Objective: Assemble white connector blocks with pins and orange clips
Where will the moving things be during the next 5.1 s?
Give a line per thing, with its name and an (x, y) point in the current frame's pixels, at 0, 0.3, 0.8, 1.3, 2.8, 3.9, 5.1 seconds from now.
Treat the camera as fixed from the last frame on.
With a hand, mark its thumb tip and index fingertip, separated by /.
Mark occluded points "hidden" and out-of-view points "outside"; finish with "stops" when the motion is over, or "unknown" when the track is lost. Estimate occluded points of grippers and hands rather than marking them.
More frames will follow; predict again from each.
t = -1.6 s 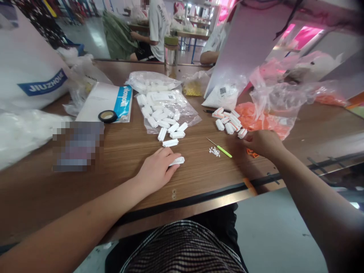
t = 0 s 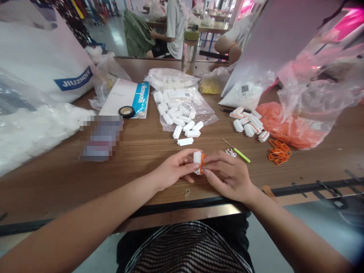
white connector block: (197, 162) (199, 162) (200, 161) (200, 161) (198, 158) (194, 155) (197, 157)
orange clip: (202, 162) (204, 163) (206, 160) (206, 159) (201, 158) (196, 155) (196, 156)
left hand: (200, 166)/(203, 153) (202, 168)/(204, 155) (202, 169)/(203, 155) (202, 169)/(203, 154) (202, 166)/(201, 150) (196, 155)/(195, 146) (195, 159)/(201, 147)
right hand: (207, 174)/(202, 173) (205, 166)/(206, 165) (205, 167)/(211, 161) (206, 165)/(210, 157) (204, 161)/(201, 156) (200, 167)/(199, 167) (202, 161)/(200, 160)

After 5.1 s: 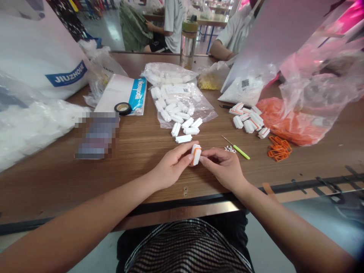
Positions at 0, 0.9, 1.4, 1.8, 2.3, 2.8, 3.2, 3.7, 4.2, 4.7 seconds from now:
white connector block: (196, 155) (197, 161) (196, 165) (195, 158) (194, 153) (196, 154) (198, 160) (197, 162) (199, 155) (255, 111)
orange clip: (195, 153) (198, 157) (196, 161) (195, 158) (194, 153) (195, 154) (196, 159) (197, 161) (200, 153) hidden
left hand: (193, 156)/(200, 144) (194, 157)/(202, 150) (195, 160)/(202, 155) (194, 163)/(198, 148) (195, 162)/(195, 143) (196, 166)/(198, 143) (194, 167)/(204, 150) (195, 172)/(203, 150) (199, 168)/(200, 146) (195, 163)/(198, 149)
right hand: (200, 158)/(199, 157) (202, 160)/(201, 160) (200, 162)/(200, 163) (197, 164)/(200, 157) (198, 163)/(198, 154) (199, 162)/(200, 157) (203, 161)/(202, 165) (203, 155)/(202, 165) (197, 162)/(193, 155) (258, 117)/(263, 117)

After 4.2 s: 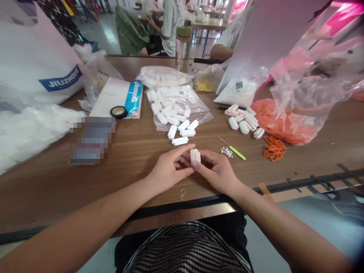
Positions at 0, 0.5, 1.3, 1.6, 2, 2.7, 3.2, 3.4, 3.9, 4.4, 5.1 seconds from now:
white connector block: (195, 157) (249, 112) (225, 106) stops
white connector block: (180, 141) (180, 141) (181, 145) (182, 149) (184, 154) (190, 156) (189, 163) (188, 168) (187, 169) (188, 169) (190, 170)
left hand: (195, 170)/(196, 148) (191, 166)/(194, 151) (178, 147)/(181, 143) (179, 152)/(182, 148) (181, 157)/(182, 158) (180, 156)/(188, 156) (187, 167)/(186, 163) (185, 172)/(184, 169) stops
right hand: (193, 164)/(189, 157) (252, 118)/(257, 118) (252, 126)/(250, 126) (251, 128)/(249, 130) (250, 129)/(248, 131) (250, 128)/(247, 131) (241, 139)/(241, 139) (235, 154)/(232, 155) (237, 154)/(233, 155) (240, 154)/(237, 156) (206, 165)/(206, 167)

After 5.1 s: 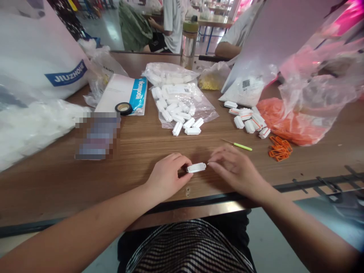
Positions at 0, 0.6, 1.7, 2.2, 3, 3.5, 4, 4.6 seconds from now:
right hand: (213, 163)/(213, 166) (196, 166)/(194, 169) (228, 148)/(225, 149) (235, 146)/(234, 150) (238, 145)/(236, 144) (227, 149)/(228, 150) (194, 165)/(193, 169) (196, 172)/(190, 173)

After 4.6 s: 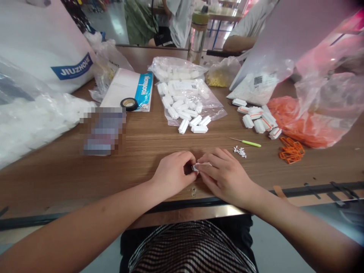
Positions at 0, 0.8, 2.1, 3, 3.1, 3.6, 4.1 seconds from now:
right hand: (202, 172)/(196, 173) (241, 146)/(240, 148) (247, 147)/(248, 149) (202, 165)/(202, 168) (204, 165)/(201, 168) (219, 158)/(214, 157) (242, 148)/(240, 149)

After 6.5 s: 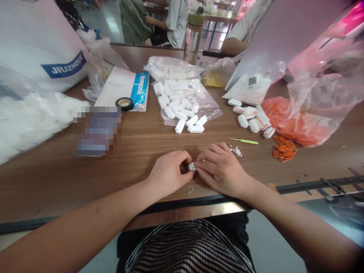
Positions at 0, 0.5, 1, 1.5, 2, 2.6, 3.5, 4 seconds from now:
right hand: (199, 167)/(195, 168) (198, 166)/(198, 169) (199, 171)/(194, 170) (233, 145)/(232, 147) (233, 142)/(232, 144) (225, 146)/(226, 146) (200, 166)/(195, 169) (217, 159)/(212, 159)

